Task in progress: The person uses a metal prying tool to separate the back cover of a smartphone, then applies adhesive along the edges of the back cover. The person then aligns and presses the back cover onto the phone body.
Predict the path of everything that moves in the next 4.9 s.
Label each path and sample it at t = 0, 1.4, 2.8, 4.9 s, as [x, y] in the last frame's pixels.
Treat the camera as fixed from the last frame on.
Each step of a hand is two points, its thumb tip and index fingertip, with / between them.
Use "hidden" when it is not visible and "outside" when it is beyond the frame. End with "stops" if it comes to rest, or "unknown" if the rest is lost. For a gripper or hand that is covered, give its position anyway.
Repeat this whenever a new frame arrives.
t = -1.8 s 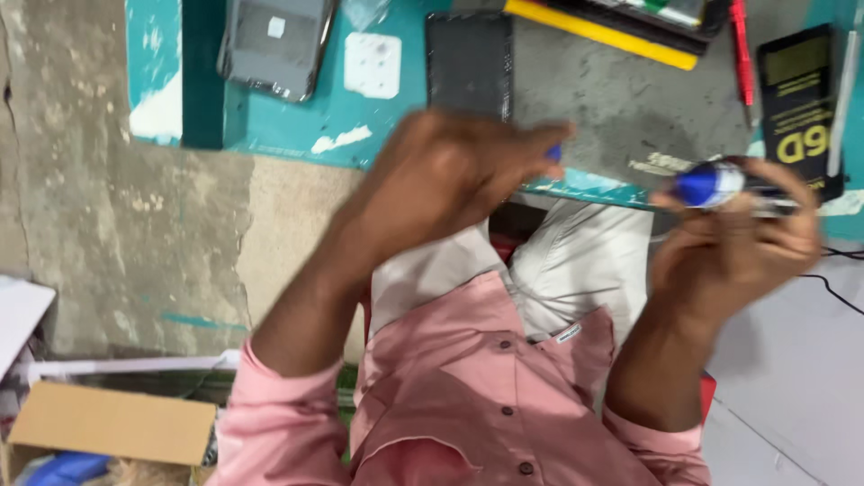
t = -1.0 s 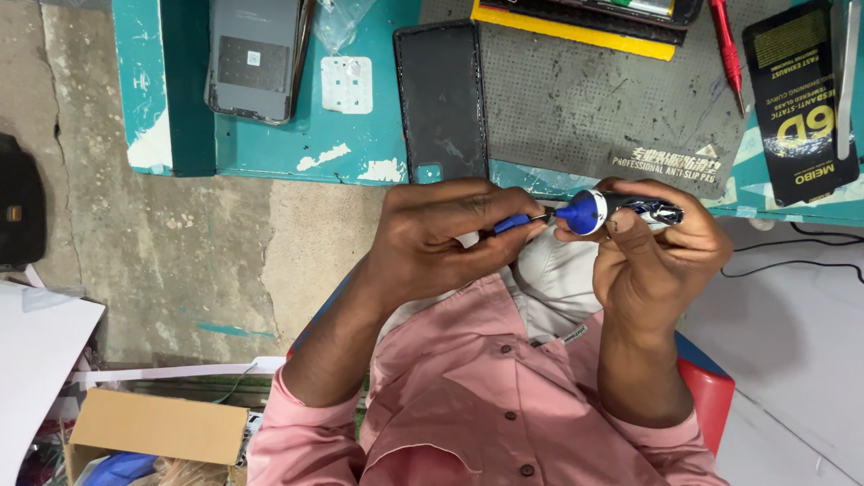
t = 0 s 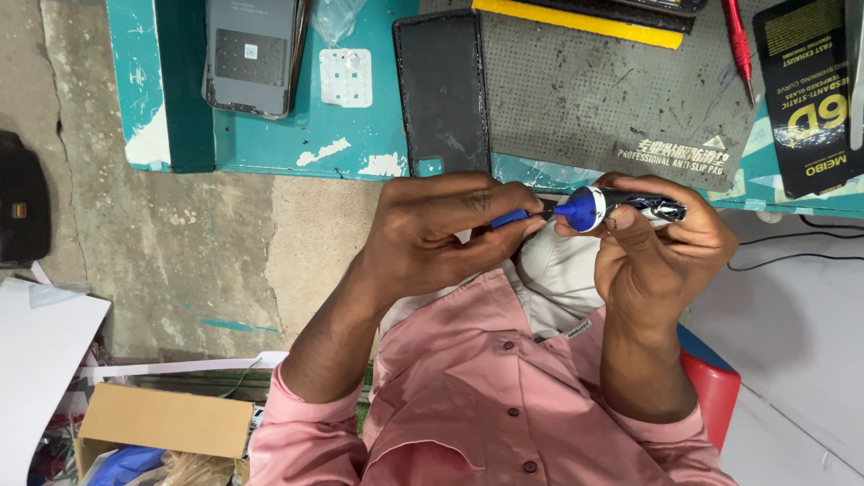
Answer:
black glue tube with blue nozzle: [621, 208] [620, 208] [604, 208] outside
small blue glue cap: [509, 217] [508, 217] [543, 209] outside
phone back cover, pink outside and black inside: [441, 97] [441, 97] [441, 97] [464, 118]
left hand: [527, 228]/[536, 197] [528, 229]/[536, 197] [524, 225]/[542, 194] [439, 213]/[465, 202]
right hand: [621, 207]/[616, 192] [623, 210]/[618, 193] [593, 203]/[601, 186] outside

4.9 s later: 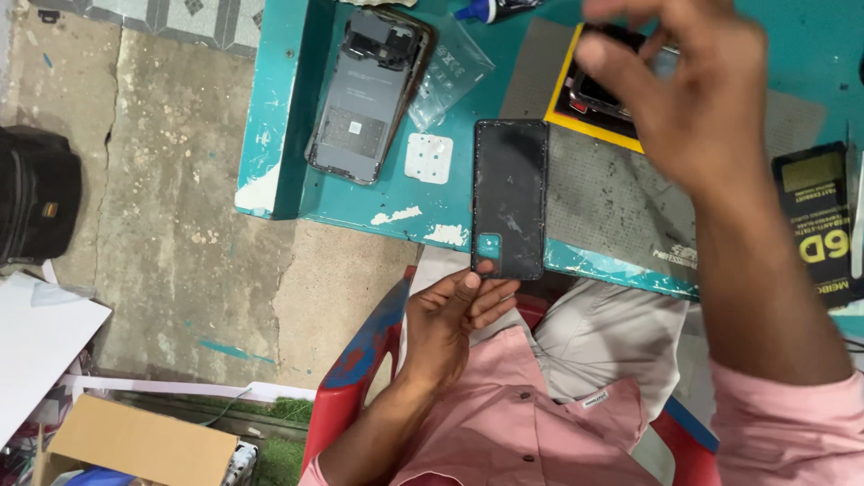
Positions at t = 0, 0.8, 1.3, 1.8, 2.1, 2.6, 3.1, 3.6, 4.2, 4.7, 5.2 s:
phone back cover, pink outside and black inside: [509, 198] [578, 390] [593, 390] [805, 349] [838, 306] [771, 239] [855, 183] [629, 200] [599, 203] stops
open phone body with silver battery: [635, 70] [635, 70] [635, 70] [645, 97] [625, 110] [588, 200] [594, 199] [598, 199] [597, 205] stops
yellow and black support pad: [614, 105] [614, 105] [614, 105] [631, 124] [612, 134] [583, 207] [587, 202] [591, 200] [586, 197] stops
left hand: [468, 275]/[491, 268] [462, 361]/[472, 359] [507, 351]/[522, 350] [625, 169]/outside [596, 173]/outside [543, 246]/[612, 113] [519, 253]/[536, 114] [520, 248]/[531, 106] [527, 258]/[539, 121] [529, 242]/[544, 119] [524, 238]/[549, 148]
right hand: [582, 58]/[593, 21] [654, 290]/[533, 317] [641, 380]/[556, 379] outside/[771, 320] outside/[789, 277] [775, 331]/[765, 232] [773, 284]/[854, 215] [633, 279]/[662, 201] [620, 279]/[631, 202] [618, 282]/[628, 204] [614, 287]/[620, 206]

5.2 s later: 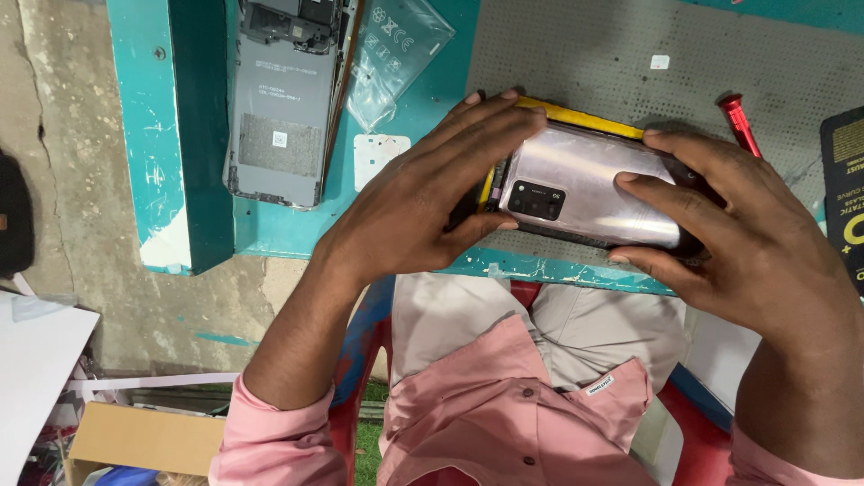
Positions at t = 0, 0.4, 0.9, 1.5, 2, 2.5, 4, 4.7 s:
phone back cover, pink outside and black inside: [594, 186] [590, 185] [591, 186] [592, 186] [593, 185] [593, 185] [601, 185] [612, 175]
open phone body with silver battery: [590, 188] [586, 188] [587, 188] [589, 188] [592, 188] [592, 188] [600, 189] [610, 185]
left hand: [513, 229]/[536, 125] [508, 232]/[533, 160] [502, 226]/[523, 167] [485, 222]/[508, 161] [509, 229]/[522, 182] [568, 340]/[593, 336] [483, 212]/[512, 185] [491, 198]/[519, 164]
right hand: [618, 271]/[624, 182] [617, 267]/[620, 187] [616, 273]/[620, 196] [634, 272]/[650, 213] [697, 266]/[717, 225] [570, 318]/[567, 276] [637, 237]/[653, 223] [654, 218]/[667, 204]

